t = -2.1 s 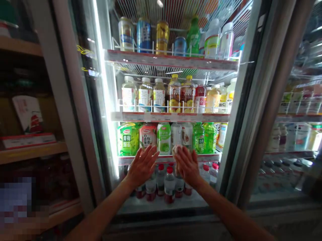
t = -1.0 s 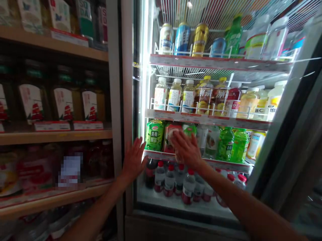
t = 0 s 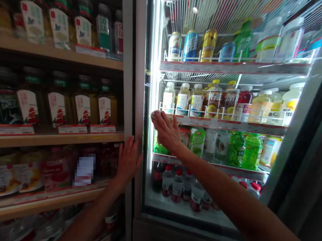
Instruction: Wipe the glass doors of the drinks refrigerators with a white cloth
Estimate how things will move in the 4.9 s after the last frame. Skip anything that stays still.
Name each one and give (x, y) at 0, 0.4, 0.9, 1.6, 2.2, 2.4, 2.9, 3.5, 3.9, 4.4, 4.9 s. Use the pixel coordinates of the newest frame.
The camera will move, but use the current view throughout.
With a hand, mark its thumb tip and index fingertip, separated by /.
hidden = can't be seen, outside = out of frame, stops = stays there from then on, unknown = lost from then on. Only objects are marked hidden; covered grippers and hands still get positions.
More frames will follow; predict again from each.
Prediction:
white cloth: (155, 117) (182, 119) (210, 111) (217, 140) (247, 117) (232, 142) (249, 145) (304, 124) (318, 102) (299, 94) (267, 83)
left hand: (141, 154)/(138, 140) (154, 148)/(151, 134) (175, 142)/(176, 128) (192, 144)/(195, 130) (197, 139)/(199, 125) (197, 139)/(200, 124) (214, 146)/(217, 132) (227, 142)/(232, 128) (213, 126)/(220, 110) (201, 115)/(205, 97) (190, 102)/(193, 81)
right hand: (160, 136)/(151, 126) (182, 137)/(176, 127) (205, 134)/(206, 120) (218, 151)/(217, 139) (236, 137)/(242, 122) (232, 150)/(233, 137) (247, 153)/(250, 140) (284, 144)/(298, 129) (294, 121)/(310, 104) (281, 110)/(295, 91) (269, 99)/(275, 79)

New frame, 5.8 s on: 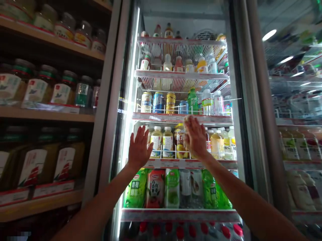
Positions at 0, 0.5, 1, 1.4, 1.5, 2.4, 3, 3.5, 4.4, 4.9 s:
white cloth: (188, 122) (160, 125) (119, 130) (117, 120) (112, 120) (128, 97) (165, 102) (183, 108) (144, 109) (154, 126)
left hand: (152, 142)/(150, 129) (134, 141)/(130, 128) (109, 145)/(104, 131) (121, 139)/(119, 123) (126, 134)/(123, 120) (143, 106)/(144, 98) (164, 110)/(167, 103) (177, 115)/(183, 108) (149, 119)/(151, 111) (150, 134)/(153, 126)
right hand: (191, 132)/(190, 119) (168, 133)/(162, 120) (126, 140)/(116, 131) (121, 132)/(114, 120) (122, 135)/(117, 121) (190, 114)/(192, 104) (200, 116)/(203, 105) (214, 121)/(214, 111) (201, 119)/(201, 108) (186, 122)/(185, 111)

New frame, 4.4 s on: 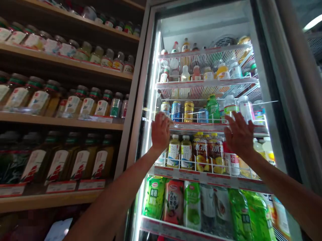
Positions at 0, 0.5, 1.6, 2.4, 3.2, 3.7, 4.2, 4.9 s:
white cloth: (164, 118) (172, 135) (163, 130) (232, 120) (302, 223) (257, 190) (196, 155) (180, 182)
left hand: (168, 129)/(170, 120) (169, 143)/(172, 135) (169, 143)/(170, 134) (234, 132)/(240, 124) (288, 218)/(307, 217) (250, 199)/(267, 195) (199, 174)/(206, 167) (175, 191)/(183, 186)
right hand: (224, 129)/(224, 118) (207, 132)/(205, 120) (219, 135)/(216, 122) (292, 145)/(289, 128) (320, 166)/(315, 144) (281, 175)/(275, 155) (240, 171)/(237, 154) (196, 180)/(190, 166)

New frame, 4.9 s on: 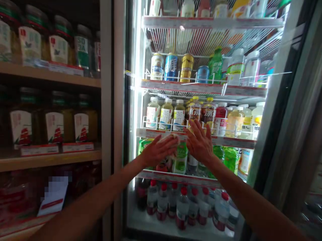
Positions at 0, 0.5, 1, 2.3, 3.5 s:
white cloth: (172, 141) (140, 127) (132, 127) (173, 142) (186, 141)
left hand: (167, 149)/(175, 144) (147, 143)/(151, 135) (142, 139)/(142, 129) (168, 149)/(174, 142) (184, 146)/(190, 140)
right hand: (188, 139)/(184, 126) (187, 141)/(184, 129) (182, 145)/(180, 132) (193, 148)/(196, 134) (196, 152)/(198, 140)

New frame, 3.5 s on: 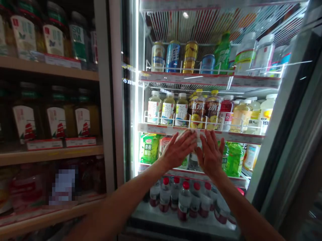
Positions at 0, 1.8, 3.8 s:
white cloth: (188, 137) (239, 138) hidden
left hand: (185, 142)/(192, 135) (160, 147)/(157, 134) (162, 155)/(160, 141)
right hand: (198, 148)/(201, 135) (223, 151)/(231, 139) unknown

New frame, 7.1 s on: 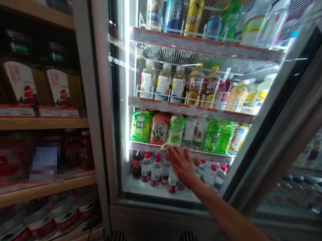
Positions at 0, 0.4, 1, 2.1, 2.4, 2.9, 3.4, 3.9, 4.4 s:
white cloth: (168, 147) (198, 129) (199, 149) (243, 139) (205, 140) (178, 125) (146, 131) (113, 146) (131, 156)
right hand: (174, 160)/(166, 153) (194, 147)/(193, 137) (200, 157)/(197, 148) (220, 156)/(228, 145) (200, 155)/(199, 145) (175, 149)/(169, 138) (150, 150)/(141, 140) (126, 156)/(114, 148) (141, 157)/(130, 150)

